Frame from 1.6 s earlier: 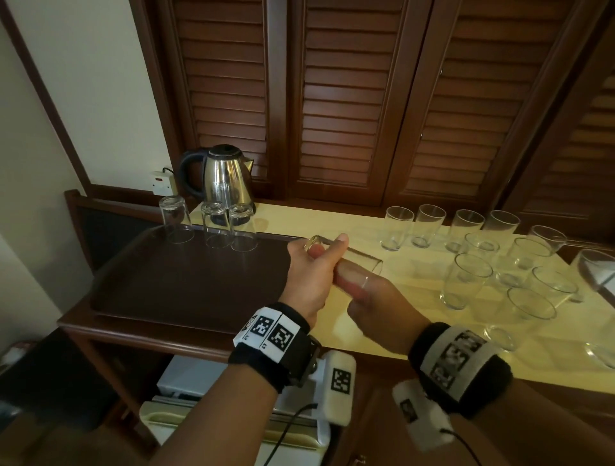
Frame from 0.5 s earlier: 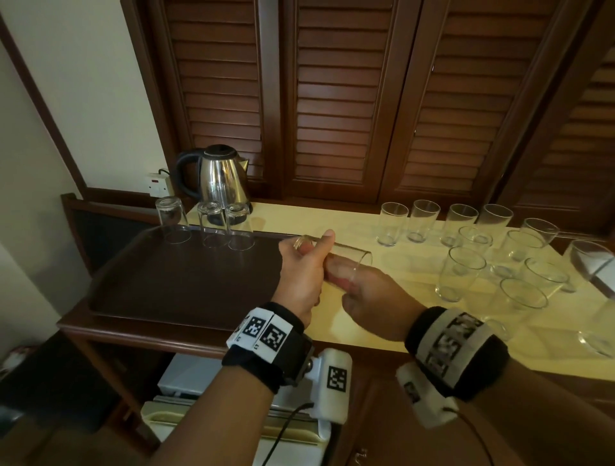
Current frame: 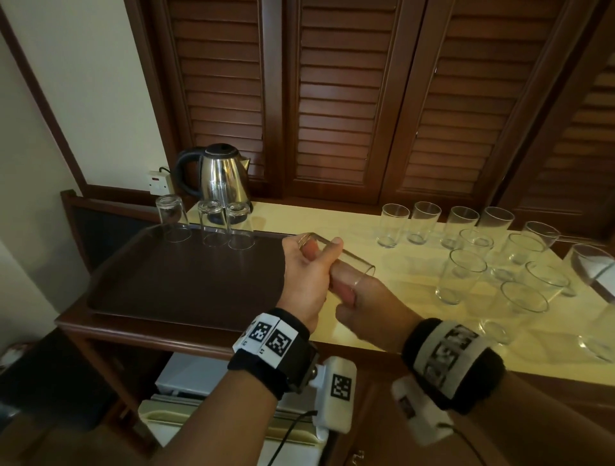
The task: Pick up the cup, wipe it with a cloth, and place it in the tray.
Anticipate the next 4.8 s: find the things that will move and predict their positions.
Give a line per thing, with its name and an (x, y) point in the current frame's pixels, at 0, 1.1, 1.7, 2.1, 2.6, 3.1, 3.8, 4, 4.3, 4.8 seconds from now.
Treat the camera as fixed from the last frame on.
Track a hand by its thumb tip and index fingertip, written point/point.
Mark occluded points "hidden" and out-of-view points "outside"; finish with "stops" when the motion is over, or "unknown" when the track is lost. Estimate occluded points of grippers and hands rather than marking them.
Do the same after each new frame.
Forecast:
red cloth: (334, 272) (329, 277) (346, 266) (347, 268) (344, 276) (338, 272) hidden hidden hidden hidden
left hand: (336, 240)/(316, 236) (328, 240)/(312, 238) (333, 224)/(317, 229) (341, 231)/(318, 226) (333, 232)/(319, 233) (330, 241)/(315, 238) unknown
right hand: (335, 306)/(307, 265) (333, 305)/(307, 269) (341, 293)/(318, 243) (346, 291)/(316, 253) (342, 296)/(314, 246) (332, 306)/(315, 261) unknown

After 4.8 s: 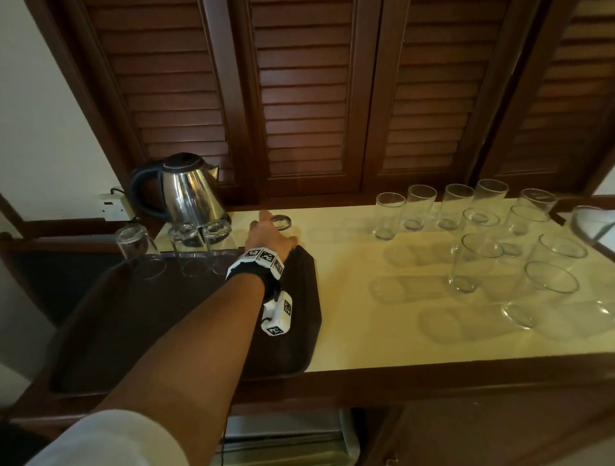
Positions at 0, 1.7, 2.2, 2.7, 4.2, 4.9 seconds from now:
clear drinking glass: (474, 263) hidden (391, 325) (343, 293) (406, 297) (394, 291)
red cloth: hidden hidden (420, 298) (375, 281) (437, 252) (417, 258)

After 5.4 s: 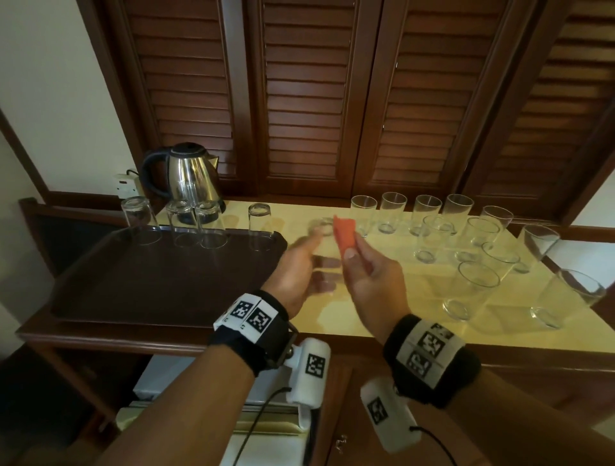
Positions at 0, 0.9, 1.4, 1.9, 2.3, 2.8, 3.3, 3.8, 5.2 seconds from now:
clear drinking glass: (326, 257) (328, 244) (337, 248) (337, 258) (309, 246) (303, 241) (311, 242) (326, 247) (305, 238)
red cloth: (344, 236) (354, 218) (364, 221) (362, 219) (331, 234) (331, 236) (338, 231) (353, 221) (329, 231)
left hand: (322, 226)/(334, 234) (332, 224)/(331, 232) (336, 227)/(338, 233) (335, 233)/(338, 240) (315, 214)/(329, 226) (317, 213)/(325, 226) (319, 214)/(324, 226) (331, 225)/(333, 234) (314, 208)/(320, 224)
right hand: (349, 248)/(349, 223) (353, 231)/(349, 209) (363, 237)/(363, 214) (362, 233)/(363, 208) (338, 246)/(337, 220) (340, 245)/(339, 221) (347, 240)/(343, 218) (353, 235)/(350, 211) (335, 241)/(332, 216)

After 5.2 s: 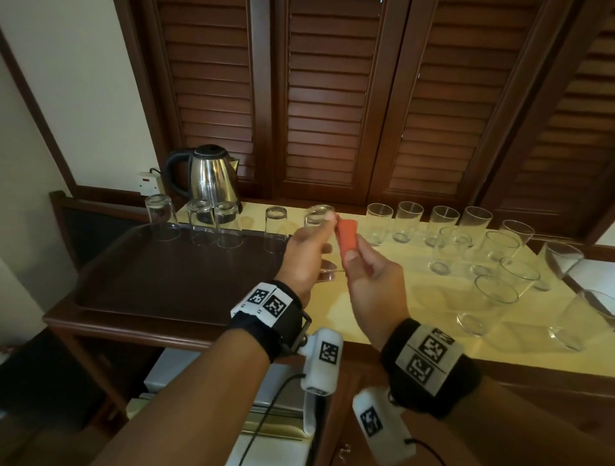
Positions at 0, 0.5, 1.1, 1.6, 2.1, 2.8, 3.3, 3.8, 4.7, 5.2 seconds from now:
clear drinking glass: (322, 243) (326, 242) (334, 249) (328, 246) (320, 241) (335, 249) (339, 253) (335, 257) (300, 255) (262, 260)
red cloth: (347, 237) (352, 235) (355, 237) (351, 238) (348, 237) (361, 223) (362, 224) (358, 229) (324, 230) (280, 224)
left hand: (332, 214)/(337, 230) (336, 219)/(341, 230) (341, 221)/(350, 232) (335, 218)/(345, 232) (338, 218)/(341, 228) (337, 224)/(342, 231) (337, 227)/(343, 236) (336, 228)/(344, 235) (303, 234)/(311, 242) (259, 237)/(267, 243)
right hand: (352, 247)/(350, 222) (356, 245)/(356, 220) (361, 248)/(367, 221) (358, 251)/(363, 225) (354, 246)/(356, 222) (361, 234)/(361, 209) (366, 235)/(366, 215) (363, 239)/(366, 216) (326, 240)/(326, 218) (286, 235)/(286, 213)

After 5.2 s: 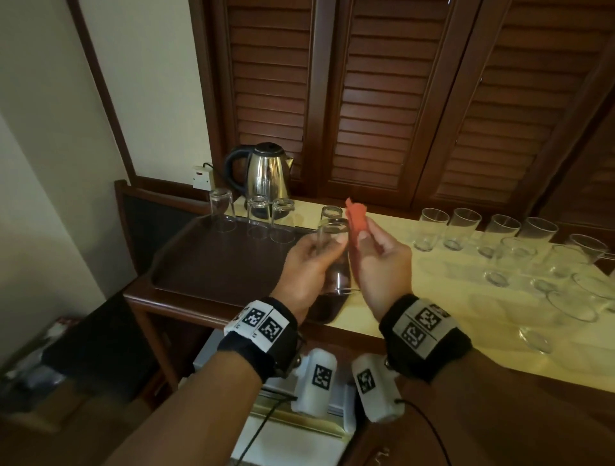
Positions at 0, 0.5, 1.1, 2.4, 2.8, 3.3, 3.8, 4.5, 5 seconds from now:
clear drinking glass: (335, 257) (291, 270) (277, 274) (268, 279) (267, 273) (266, 279) (269, 279) (281, 282) (268, 275)
red cloth: (357, 223) (309, 255) (285, 258) (277, 269) (286, 289) (281, 292) (282, 288) (293, 275) (308, 278)
left hand: (336, 234)/(338, 241) (309, 281)/(294, 243) (293, 284)/(276, 246) (287, 290)/(272, 252) (287, 283)/(274, 254) (292, 291)/(280, 260) (294, 285)/(283, 257) (306, 296)/(290, 255) (273, 256)/(252, 240)
right hand: (363, 234)/(362, 212) (320, 247)/(303, 233) (293, 265)/(277, 248) (289, 265)/(272, 255) (297, 272)/(277, 265) (294, 276)/(274, 268) (297, 273)/(278, 264) (303, 269)/(288, 259) (323, 257)/(303, 248)

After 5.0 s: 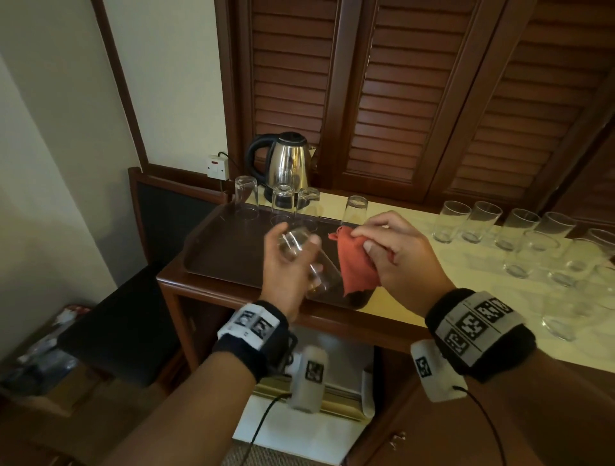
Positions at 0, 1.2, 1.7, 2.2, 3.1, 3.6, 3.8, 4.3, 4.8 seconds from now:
clear drinking glass: (309, 259) (334, 255) (327, 248) (328, 250) (323, 253) (331, 250) (333, 255) (343, 255) (345, 258)
red cloth: (355, 261) (337, 274) (331, 270) (330, 260) (324, 275) (333, 262) (336, 281) (347, 269) (345, 278)
left hand: (316, 241)/(292, 225) (327, 227)/(313, 230) (321, 227)/(310, 228) (320, 226)/(307, 226) (320, 232)/(304, 227) (327, 229)/(312, 221) (328, 230)/(313, 226) (340, 234)/(324, 228) (339, 233)/(322, 233)
right hand: (369, 242)/(350, 232) (338, 289)/(310, 248) (323, 290)/(309, 234) (323, 291)/(309, 233) (315, 296)/(295, 249) (324, 298)/(311, 239) (336, 297)/(304, 254) (337, 302)/(315, 250) (341, 296)/(316, 260)

